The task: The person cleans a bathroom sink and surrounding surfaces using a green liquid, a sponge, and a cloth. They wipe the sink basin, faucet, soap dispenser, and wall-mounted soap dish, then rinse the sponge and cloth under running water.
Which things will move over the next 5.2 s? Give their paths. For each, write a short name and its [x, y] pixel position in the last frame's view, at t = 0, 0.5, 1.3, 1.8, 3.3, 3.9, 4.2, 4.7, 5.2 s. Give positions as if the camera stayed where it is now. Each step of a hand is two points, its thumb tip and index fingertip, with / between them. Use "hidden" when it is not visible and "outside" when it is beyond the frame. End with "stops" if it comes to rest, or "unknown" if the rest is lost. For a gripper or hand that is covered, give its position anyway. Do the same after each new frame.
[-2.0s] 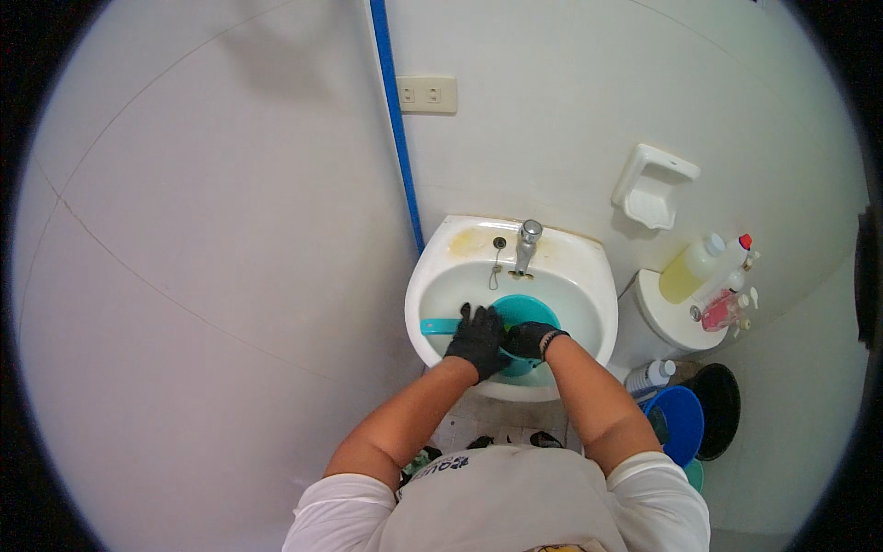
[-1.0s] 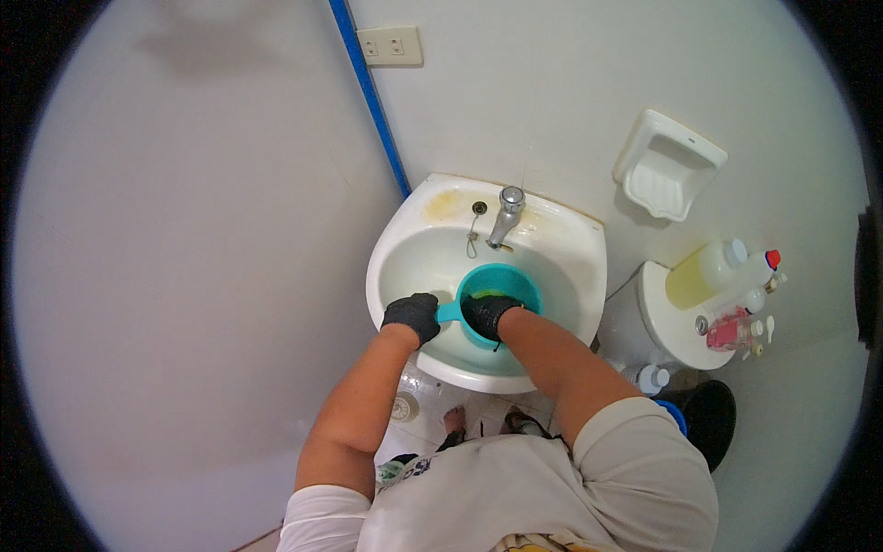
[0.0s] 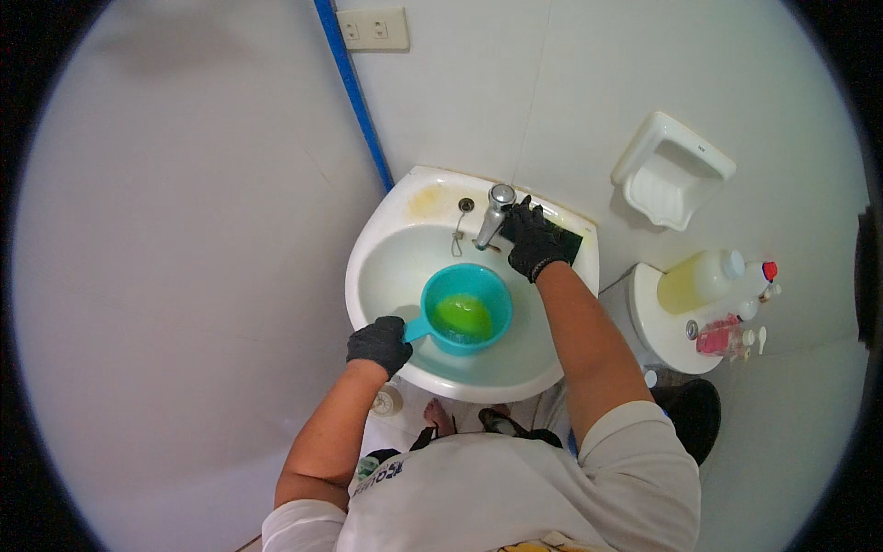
dark green scouring pad: [549, 237] [550, 222] [551, 225] [561, 231] [577, 240] [582, 243] [578, 250] [576, 251] [559, 227]
left hand: [405, 348]/[397, 334] [399, 349]/[396, 327] [405, 348]/[401, 318] [402, 348]/[400, 318] [398, 349]/[396, 321] [395, 346]/[396, 318] stops
right hand: [523, 249]/[515, 210] [531, 235]/[512, 206] [537, 233]/[525, 211] [540, 240]/[526, 213] [568, 249]/[568, 229] [573, 245]/[570, 240] [568, 258]/[569, 250] [566, 257]/[565, 246] [521, 217]/[524, 209]

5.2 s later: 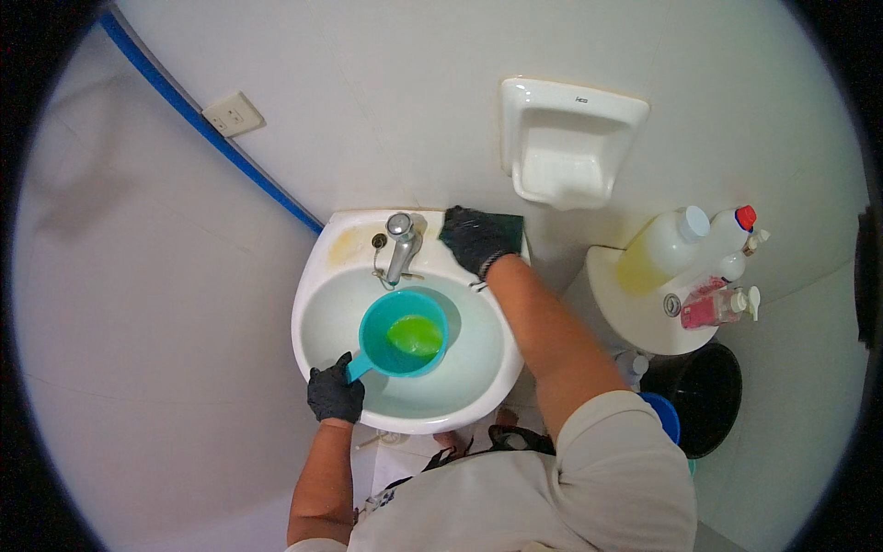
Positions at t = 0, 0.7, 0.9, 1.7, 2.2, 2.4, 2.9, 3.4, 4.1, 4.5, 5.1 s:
dark green scouring pad: [497, 230] [514, 233] [521, 239] [477, 216] [474, 224] [475, 258] [492, 251] [478, 272] [480, 267] [477, 268] [565, 303]
left hand: [351, 383]/[346, 358] [355, 382]/[350, 354] [362, 384]/[356, 356] [356, 384]/[352, 354] [353, 384]/[351, 357] [354, 382]/[351, 356] [335, 363]/[332, 335] [339, 356]/[339, 327] stops
right hand: [452, 232]/[456, 221] [500, 237]/[507, 229] [487, 236]/[485, 224] [441, 234]/[435, 221] [432, 242]/[428, 232] [432, 266]/[429, 255] [454, 255]/[445, 237] [441, 267]/[441, 245] [439, 263]/[440, 256] [431, 270]/[433, 264] [520, 311]/[515, 284]

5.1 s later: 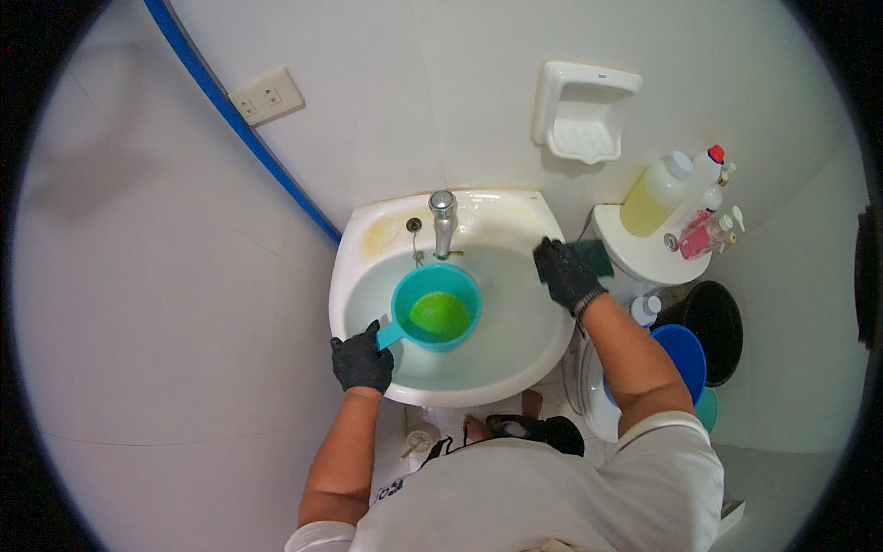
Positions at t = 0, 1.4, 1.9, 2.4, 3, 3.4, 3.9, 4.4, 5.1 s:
teal plastic water dipper: [435, 306] [430, 307] [434, 306] [422, 299] [378, 317] [333, 335] [465, 266] [506, 209] [414, 326]
dark green scouring pad: [585, 258] [540, 240] [553, 213] [548, 346] [568, 315] [475, 369] [559, 306] [557, 308] [489, 215]
left hand: [382, 355]/[375, 326] [377, 351]/[372, 323] [378, 350]/[373, 322] [373, 348]/[367, 324] [333, 385]/[320, 361] [300, 408]/[283, 384] [395, 326]/[383, 287] [466, 264]/[456, 220] [392, 390]/[374, 353]
right hand: [546, 274]/[536, 251] [500, 258]/[493, 240] [521, 214]/[526, 192] [498, 375]/[499, 349] [519, 349]/[521, 327] [413, 417]/[417, 360] [538, 348]/[519, 338] [524, 341]/[512, 338] [489, 218]/[471, 196]

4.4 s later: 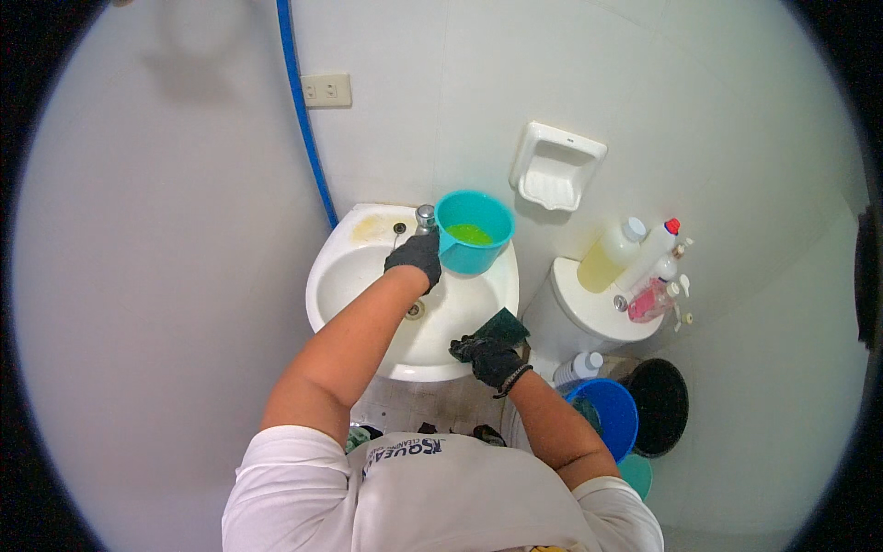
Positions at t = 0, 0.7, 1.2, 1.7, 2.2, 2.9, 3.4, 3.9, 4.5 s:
teal plastic water dipper: [473, 232] [374, 308] [388, 297] [386, 294] stops
dark green scouring pad: [499, 331] [461, 238] [460, 244] [469, 248] [469, 237] [466, 216] [434, 212] [433, 221] [452, 200]
left hand: [430, 266]/[432, 231] [339, 355]/[334, 320] [348, 340]/[347, 308] [353, 332]/[343, 298] [361, 334]/[356, 299] [359, 335]/[355, 299] stops
right hand: [464, 352]/[454, 347] [460, 240]/[451, 219] [439, 219]/[445, 218] [447, 221]/[452, 209] [439, 213]/[445, 209] [429, 207]/[433, 205] [414, 218]/[427, 214] [426, 223]/[432, 216] [440, 236]/[426, 224]

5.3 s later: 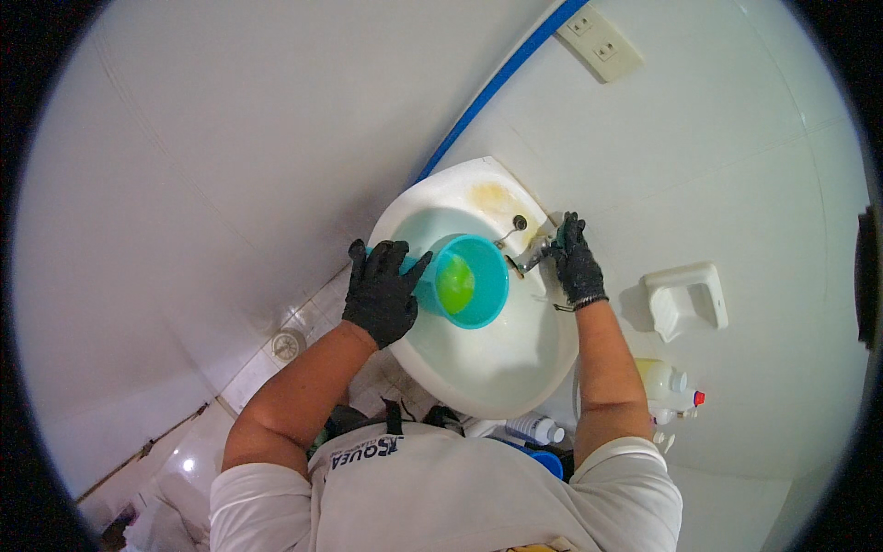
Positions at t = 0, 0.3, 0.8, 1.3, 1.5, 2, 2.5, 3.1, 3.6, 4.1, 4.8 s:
dark green scouring pad: [560, 239] [553, 241] [558, 250] [564, 259] [561, 271] [540, 251] [541, 250] [539, 251] [537, 248] [549, 250] [546, 256]
right hand: [553, 248]/[562, 219] [550, 245]/[562, 217] [557, 237]/[559, 212] [559, 256]/[567, 264] [552, 257]/[568, 265] [541, 241]/[555, 237] [547, 244]/[550, 226] [538, 241]/[546, 222] [538, 249]/[540, 216] stops

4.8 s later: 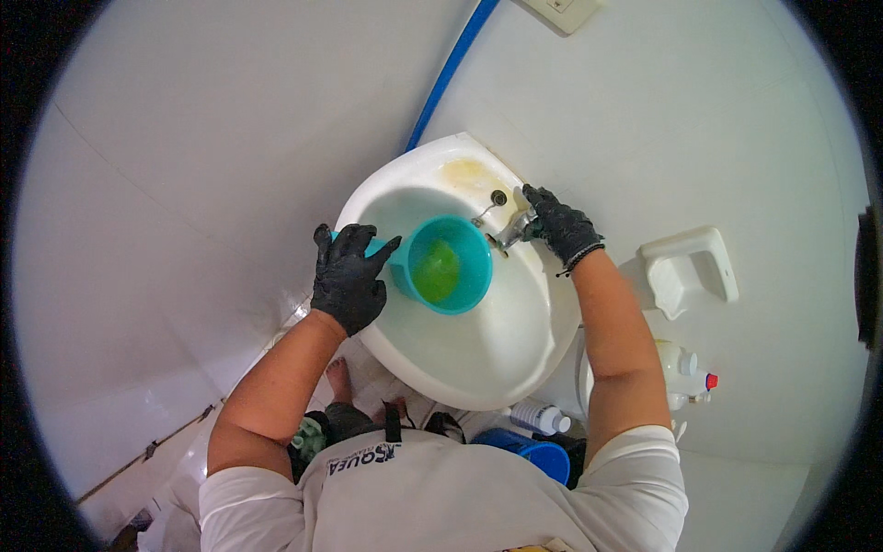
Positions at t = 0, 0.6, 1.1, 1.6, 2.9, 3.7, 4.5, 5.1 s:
dark green scouring pad: [535, 228] [546, 218] [529, 277] hidden hidden hidden hidden [532, 261]
right hand: [540, 222]/[525, 190] [545, 222]/[546, 205] [505, 237]/[516, 227] [459, 229]/[520, 231] [487, 243]/[505, 216] [499, 244]/[510, 222] [507, 246]/[502, 232] [530, 270]/[520, 242]

